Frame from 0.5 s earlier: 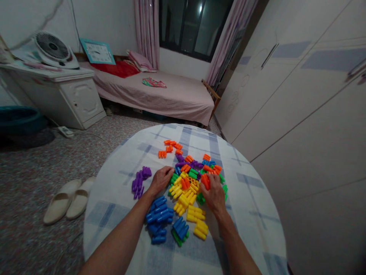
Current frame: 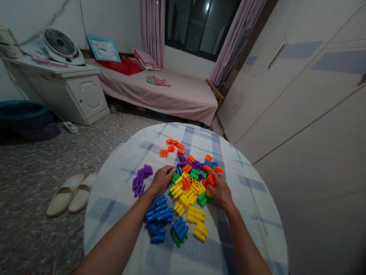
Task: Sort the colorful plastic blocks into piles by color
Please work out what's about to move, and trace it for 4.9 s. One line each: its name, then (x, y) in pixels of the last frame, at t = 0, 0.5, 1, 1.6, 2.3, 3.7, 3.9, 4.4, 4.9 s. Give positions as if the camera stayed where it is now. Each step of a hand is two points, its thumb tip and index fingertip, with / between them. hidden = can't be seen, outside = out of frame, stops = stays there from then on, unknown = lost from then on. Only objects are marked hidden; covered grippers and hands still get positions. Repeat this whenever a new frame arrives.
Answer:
bunch of orange blocks: (209, 182) (200, 156) hidden hidden hidden hidden hidden hidden hidden
bunch of green blocks: (175, 178) (175, 178) (173, 181) (198, 175) (203, 175) hidden hidden hidden hidden
orange plastic block: hidden hidden hidden hidden hidden (217, 175) (217, 175) (227, 184) (212, 198)
green plastic block: hidden hidden hidden hidden hidden (224, 181) (222, 181) (235, 189) (221, 201)
left hand: (175, 169)/(176, 172) (175, 169)/(177, 172) (171, 167)/(174, 164) (174, 168)/(176, 167) stops
right hand: (210, 184)/(209, 175) (196, 161)/(199, 152) (172, 185)/(170, 173) (199, 172)/(199, 174) (202, 180)/(200, 175) (227, 187)/(227, 181) (222, 184)/(221, 178) (233, 191)/(231, 187) (222, 205)/(219, 197)

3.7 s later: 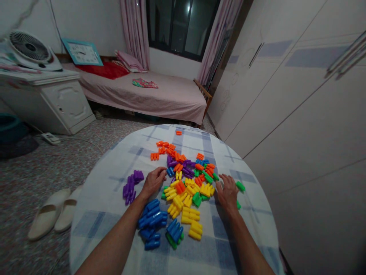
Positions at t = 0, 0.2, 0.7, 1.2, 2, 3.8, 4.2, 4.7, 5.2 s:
orange plastic block: (178, 133) (178, 133) (178, 133) (178, 133) (178, 133) (174, 142) hidden hidden hidden
orange plastic block: (209, 172) (209, 172) (218, 180) (205, 195) (203, 194) hidden hidden hidden hidden
green plastic block: (216, 176) (214, 177) (226, 183) (214, 197) (214, 198) (229, 186) stops
orange plastic block: (200, 157) (200, 157) (200, 157) (200, 157) (200, 157) (200, 157) (200, 157) (200, 157) (189, 152)
left hand: (166, 172)/(168, 171) (166, 172)/(167, 170) (166, 172)/(168, 171) (166, 172)/(167, 169) (204, 198)/(206, 192) (176, 144)/(176, 146) (180, 161)/(182, 158) (182, 147)/(184, 145) (189, 154)/(189, 154)
right hand: (218, 182)/(219, 177) (214, 180)/(213, 174) (224, 186)/(222, 182) (215, 200)/(212, 193) (218, 201)/(212, 197) (230, 188)/(230, 184) (230, 188)/(229, 184) stops

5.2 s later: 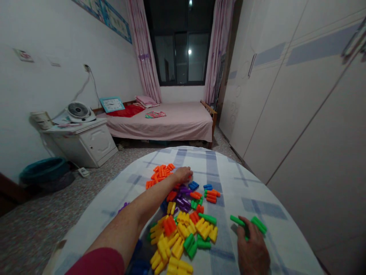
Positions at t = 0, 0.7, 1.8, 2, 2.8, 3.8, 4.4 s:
orange plastic block: (169, 226) (169, 226) (169, 226) (169, 226) (169, 224) (177, 196) (150, 179)
left hand: (189, 179)/(190, 178) (175, 182)/(176, 180) (165, 181)/(167, 178) (168, 188)/(170, 188) (162, 229)/(170, 218) (176, 200)/(178, 194) (157, 177)/(154, 171)
right hand: (241, 226)/(239, 219) (240, 225)/(238, 218) (238, 224)/(237, 217) (238, 225)/(237, 217) (225, 229)/(221, 222) (216, 251)/(210, 245) (216, 251)/(209, 245)

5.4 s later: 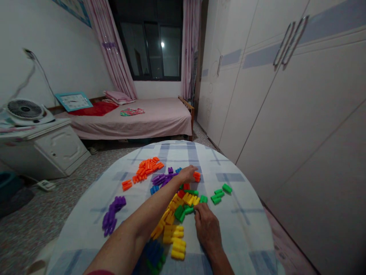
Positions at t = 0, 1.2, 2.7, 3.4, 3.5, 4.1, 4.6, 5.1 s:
orange plastic block: (197, 177) (208, 183) hidden hidden hidden hidden hidden hidden
orange plastic block: (186, 186) (186, 186) (186, 186) (186, 186) (186, 186) (192, 185) (174, 175) hidden
bunch of green blocks: hidden hidden (208, 215) (201, 206) stops
left hand: (193, 179)/(197, 171) (210, 186)/(208, 182) (207, 223)/(210, 216) (184, 197)/(184, 194) (185, 197)/(184, 193) (193, 185)/(189, 182) (177, 178)/(173, 175) (125, 176)/(122, 172)
right hand: (199, 212)/(194, 211) (200, 211)/(195, 211) (227, 207)/(220, 203) (211, 208)/(207, 206) stops

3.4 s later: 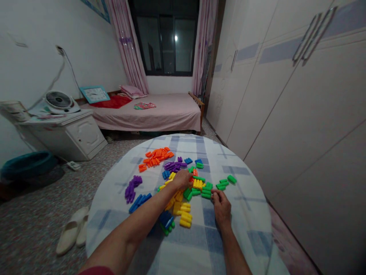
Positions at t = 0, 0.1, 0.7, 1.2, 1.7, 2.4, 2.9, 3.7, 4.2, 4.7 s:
orange plastic block: (195, 173) (195, 173) (199, 173) (184, 163) hidden hidden hidden hidden hidden hidden
bunch of green blocks: (206, 191) (206, 191) (206, 191) (206, 191) (206, 191) (204, 190) (202, 191) (198, 182) (216, 188) (216, 189)
left hand: (191, 182)/(191, 180) (192, 183)/(191, 179) (199, 174)/(196, 171) (186, 166)/(182, 163) (141, 161)/(138, 157) (123, 181)/(125, 178) stops
right hand: (215, 193)/(212, 191) (215, 193)/(211, 192) (214, 193)/(210, 191) (213, 193)/(209, 191) (213, 194)/(210, 191) (206, 197)/(207, 189) (202, 199)/(204, 189) (203, 189)/(199, 178) (217, 190)/(217, 183) (201, 177)/(201, 169)

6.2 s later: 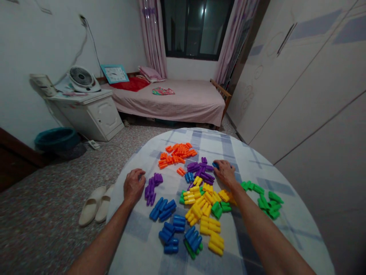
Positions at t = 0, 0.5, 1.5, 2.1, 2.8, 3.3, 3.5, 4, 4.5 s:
blue plastic block: (193, 238) (193, 238) (193, 238) (193, 238) (193, 238) (193, 238) (193, 238) (190, 231) (191, 232)
pair of blue blocks: (216, 165) (230, 173) (182, 212) (182, 206) (182, 206) (182, 206) (182, 206) hidden hidden
bunch of blue blocks: (169, 225) (169, 225) (169, 225) (169, 225) (169, 225) (171, 230) (170, 228) (163, 224) (155, 224)
yellow plastic block: (234, 199) (234, 199) (234, 199) (226, 195) stops
left hand: (143, 176)/(145, 174) (143, 176)/(146, 174) (143, 177)/(145, 174) (143, 176)/(145, 174) (149, 176)/(151, 172) (176, 207)/(178, 202) (170, 206)/(172, 201) (184, 222)/(186, 214) (190, 236)/(192, 224)
right hand: (216, 168)/(214, 163) (230, 176)/(229, 171) (180, 218)/(177, 196) (229, 199)/(224, 194) (231, 200)/(228, 197) stops

